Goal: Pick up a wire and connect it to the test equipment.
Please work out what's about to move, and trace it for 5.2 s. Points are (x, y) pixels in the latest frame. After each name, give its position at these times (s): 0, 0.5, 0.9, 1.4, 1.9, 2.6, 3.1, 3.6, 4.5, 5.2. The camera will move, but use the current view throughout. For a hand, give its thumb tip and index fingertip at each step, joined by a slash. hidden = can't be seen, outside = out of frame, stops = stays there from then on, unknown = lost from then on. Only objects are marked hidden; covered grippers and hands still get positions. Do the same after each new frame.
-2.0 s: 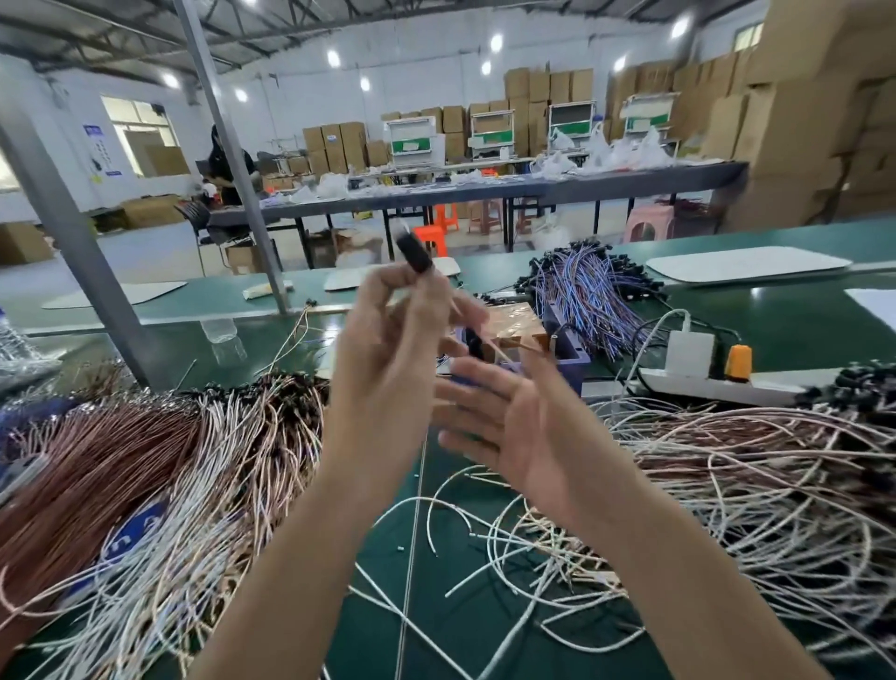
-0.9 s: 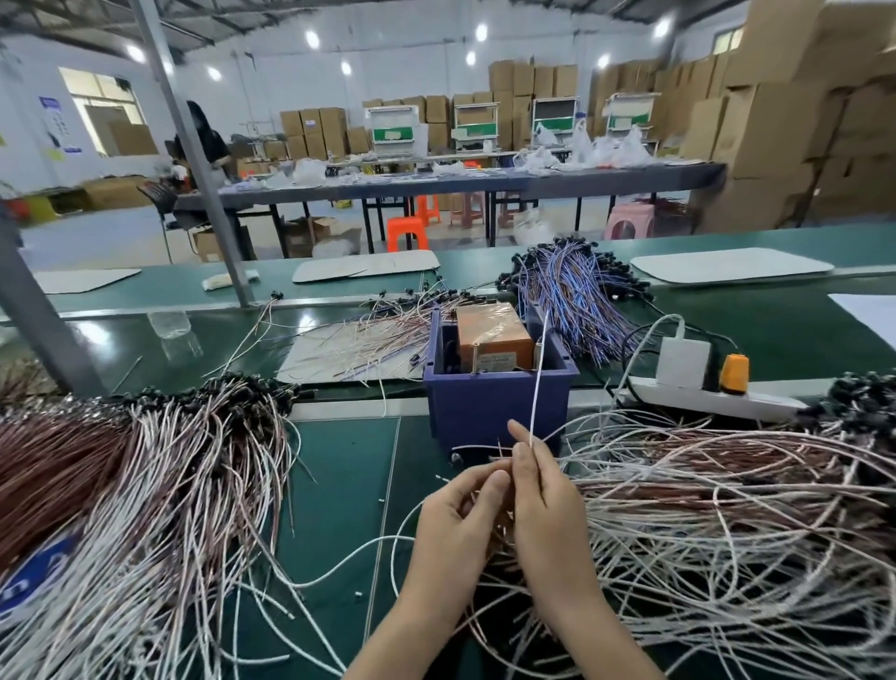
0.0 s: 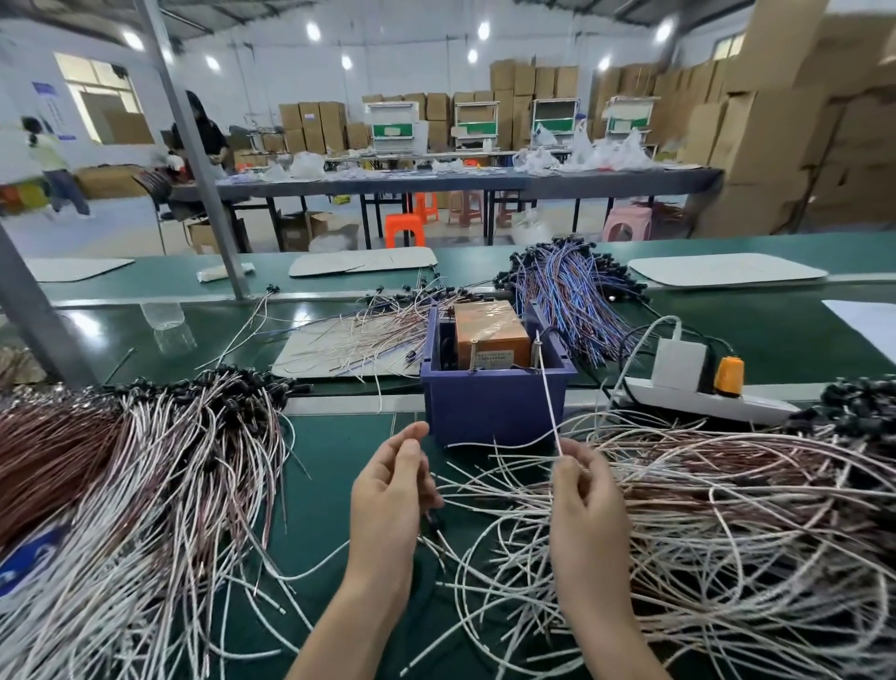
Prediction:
white and brown wire with black bulb socket: (469, 522) (500, 487) (490, 491) (487, 489) (485, 486) (491, 484) (654, 348) (843, 288) hidden hidden
left hand: (410, 445)/(428, 429) (443, 374)/(453, 378) (454, 374)/(464, 378) (458, 376)/(468, 381) (463, 379)/(471, 379) (456, 378)/(466, 381) (629, 299)/(631, 254) (540, 322)/(552, 300) (144, 467)/(138, 473) (441, 437)/(435, 442)
right hand: (561, 455)/(548, 446) (539, 484)/(526, 468) (518, 493)/(509, 488) (506, 499)/(495, 489) (504, 495)/(493, 484) (516, 487)/(504, 477) (633, 366)/(614, 363) (739, 241)/(755, 245) (495, 467)/(484, 431) (465, 352)/(434, 361)

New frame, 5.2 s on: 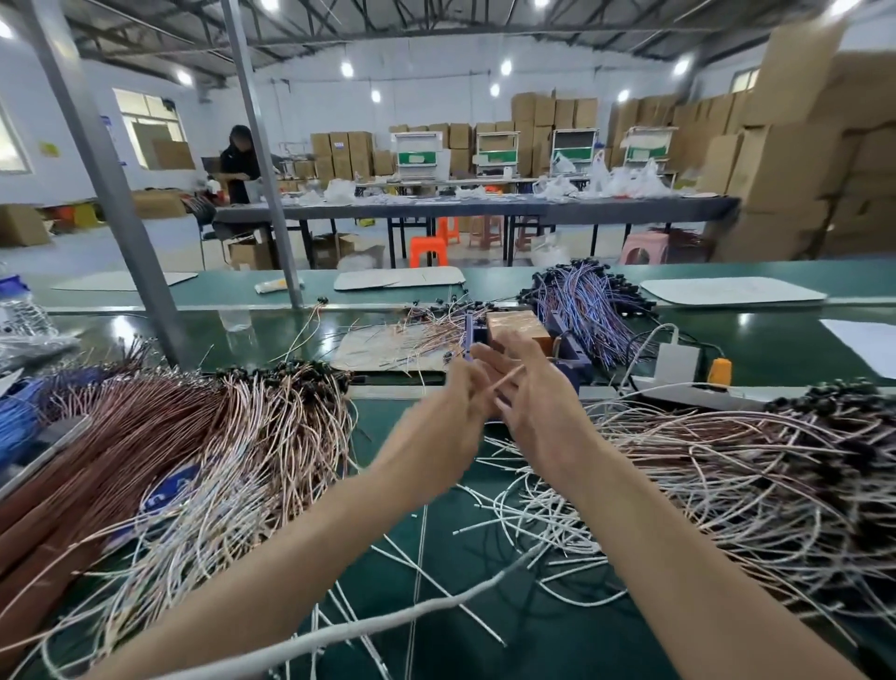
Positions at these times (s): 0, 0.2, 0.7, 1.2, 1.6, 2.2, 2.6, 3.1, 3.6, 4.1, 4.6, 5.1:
white and brown wire with black bulb socket: (497, 383) (528, 407) (556, 418) (528, 389) (514, 414) (504, 428) (516, 418) stops
left hand: (490, 389)/(485, 392) (508, 418)/(510, 427) (527, 412)/(523, 424) (484, 369)/(476, 350) (485, 383)/(496, 374) (449, 384)/(459, 399) (471, 374)/(478, 394) (475, 382)/(481, 398) (473, 377)/(479, 394) (479, 377)/(483, 392) (476, 377)/(480, 392) (471, 379)/(478, 393)
right hand: (506, 333)/(482, 341) (555, 357)/(527, 350) (613, 334)/(581, 329) (530, 398)/(522, 390) (511, 420)/(509, 420) (534, 412)/(524, 399) (580, 365)/(579, 366) (568, 368)/(566, 366) (562, 369)/(560, 367) stops

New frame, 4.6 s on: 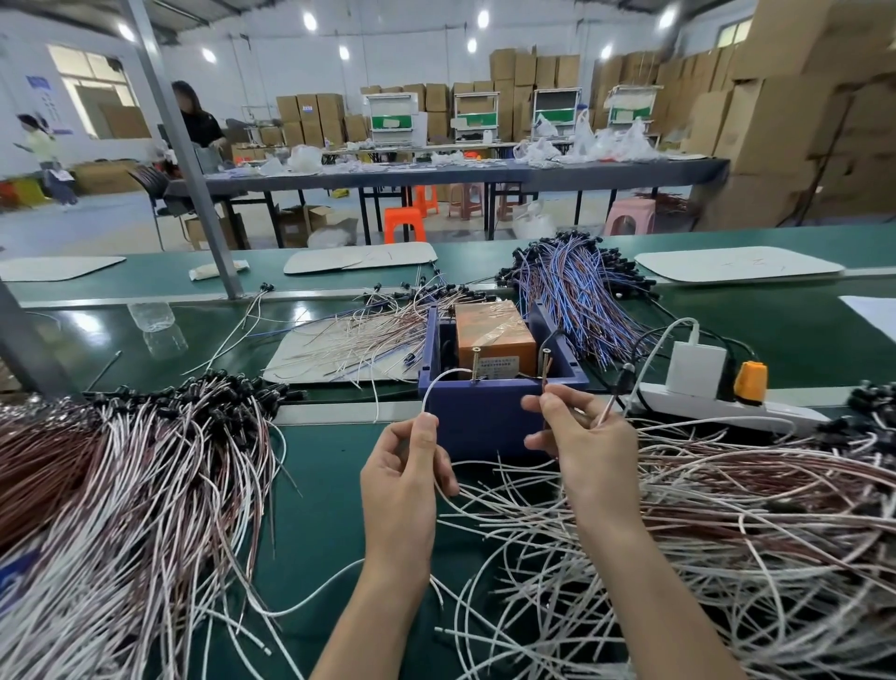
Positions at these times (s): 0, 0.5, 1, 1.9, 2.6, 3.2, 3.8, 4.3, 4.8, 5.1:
left hand: (431, 416)/(439, 435) (426, 415)/(436, 437) (437, 423)/(446, 443) (444, 426)/(454, 446) (430, 419)/(442, 441) (441, 425)/(453, 442) (431, 427)/(447, 436) (427, 424)/(445, 436) (416, 418)/(434, 425) (426, 420)/(444, 431)

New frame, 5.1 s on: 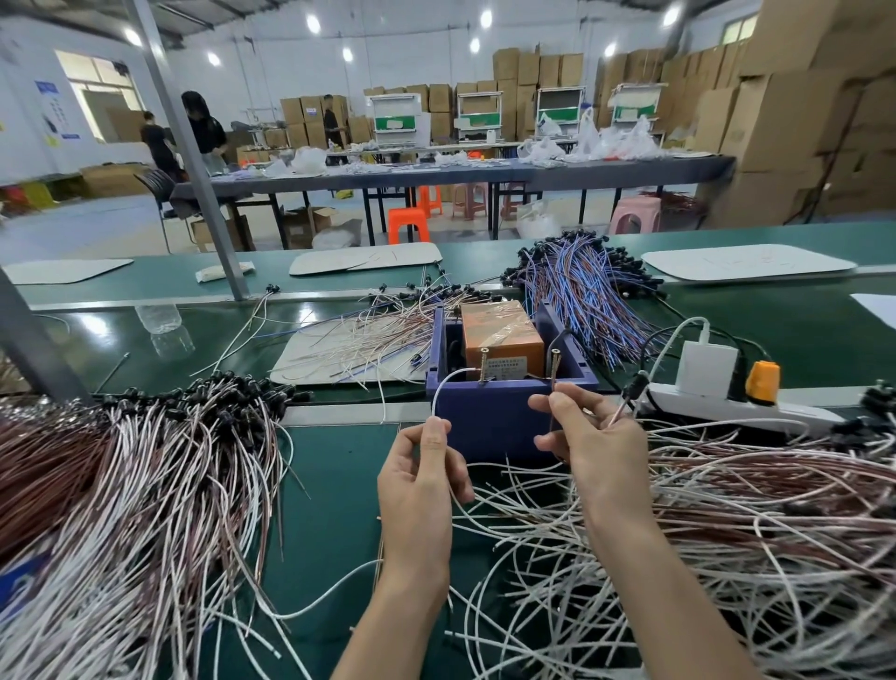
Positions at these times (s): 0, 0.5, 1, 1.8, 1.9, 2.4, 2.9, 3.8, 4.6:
white and brown wire with black bulb socket: (500, 467) (503, 467) (575, 440) hidden hidden hidden hidden hidden hidden
white and brown wire with black bulb socket: hidden hidden hidden hidden hidden hidden (240, 339) (500, 457) (439, 481)
left hand: (434, 421)/(452, 432) (437, 424)/(455, 436) (579, 466)/(586, 393) (391, 216)/(365, 212) (385, 254)/(360, 236) (279, 413)/(257, 420) (190, 221)/(208, 238) (479, 476)/(486, 447) (425, 432)/(454, 421)
right hand: (557, 393)/(556, 389) (567, 389)/(560, 385) (608, 368)/(521, 363) (503, 446)/(460, 432) (511, 445)/(471, 432) (511, 452)/(471, 434) (509, 453)/(467, 440) (506, 462)/(478, 487) (462, 508)/(443, 501)

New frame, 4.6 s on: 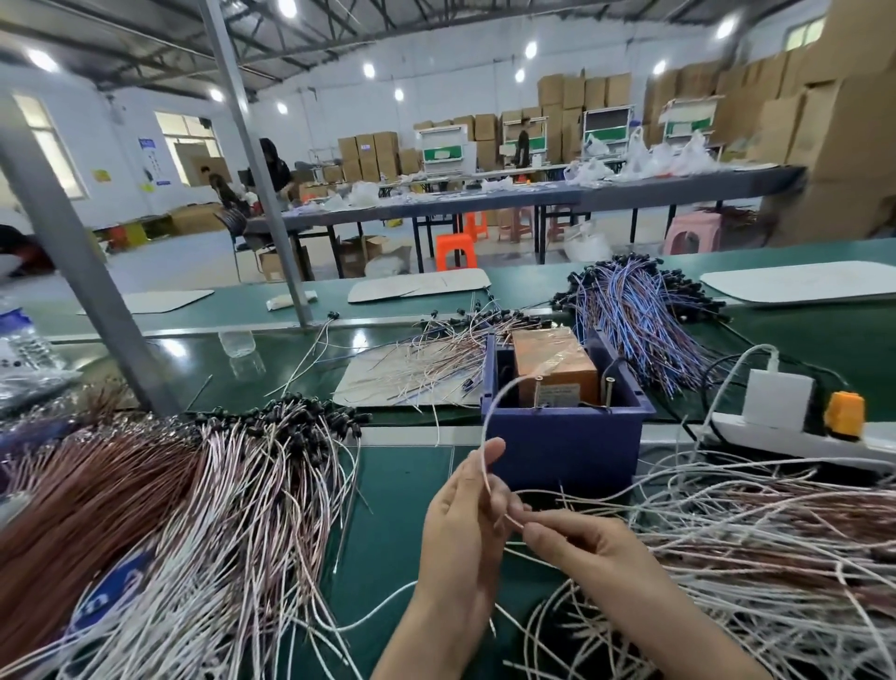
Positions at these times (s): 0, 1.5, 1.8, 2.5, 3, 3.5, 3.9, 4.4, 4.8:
white and brown wire with black bulb socket: (497, 505) (545, 543) (547, 542) (545, 542) (546, 543) (582, 559) outside hidden hidden
left hand: (484, 456)/(510, 446) (468, 460)/(486, 461) (471, 459)/(489, 461) (467, 459)/(483, 462) (465, 458)/(483, 464) (476, 419)/(494, 425) (664, 351)/(690, 353) (481, 490)/(489, 499) (329, 480)/(301, 512)
right hand: (520, 532)/(502, 524) (642, 436)/(630, 429) (644, 436)/(632, 427) (645, 438)/(633, 429) (645, 437)/(633, 428) (663, 427)/(647, 405) outside (662, 477)/(648, 433) (574, 523)/(562, 485)

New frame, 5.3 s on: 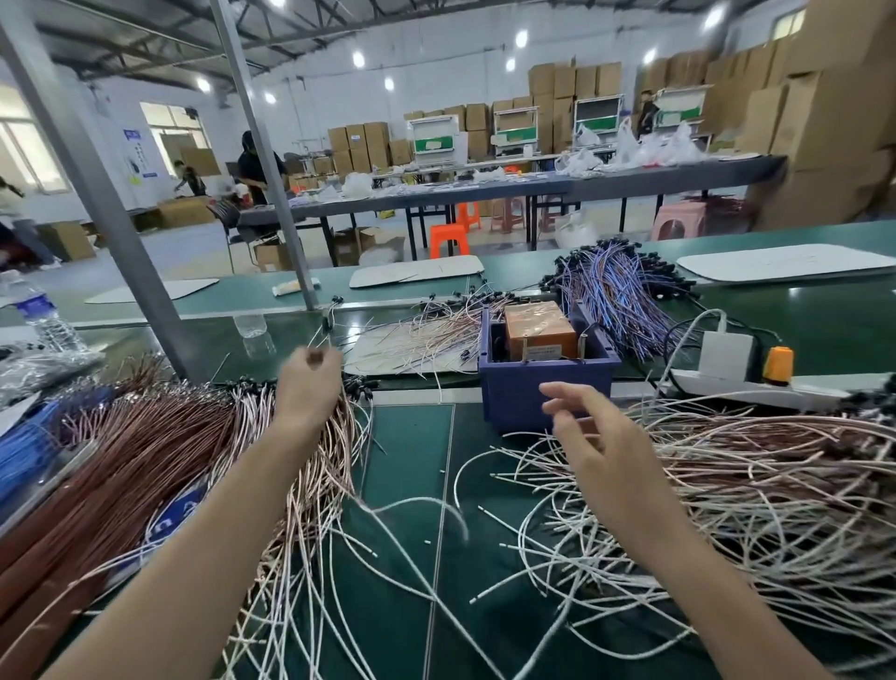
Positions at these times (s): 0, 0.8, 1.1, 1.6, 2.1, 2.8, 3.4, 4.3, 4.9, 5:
white and brown wire with black bulb socket: (333, 435) (498, 402) (532, 437) (509, 492) (525, 507) (532, 499) (531, 500) (533, 499) (550, 494) (587, 470)
left hand: (337, 348)/(337, 359) (501, 421)/(494, 410) (497, 421)/(503, 396) (479, 379)/(488, 405) (472, 391)/(476, 409) (475, 378)/(479, 392) (474, 381)/(480, 395) (473, 377)/(479, 390) (462, 358)/(474, 371) (477, 340)/(491, 349)
right hand: (557, 412)/(536, 393) (494, 404)/(465, 397) (530, 430)/(523, 444) (550, 434)/(523, 430) (586, 402)/(581, 404) (589, 375)/(584, 378) (598, 375)/(591, 381) (590, 375)/(585, 377) (558, 381)/(552, 384) (577, 346)/(570, 354)

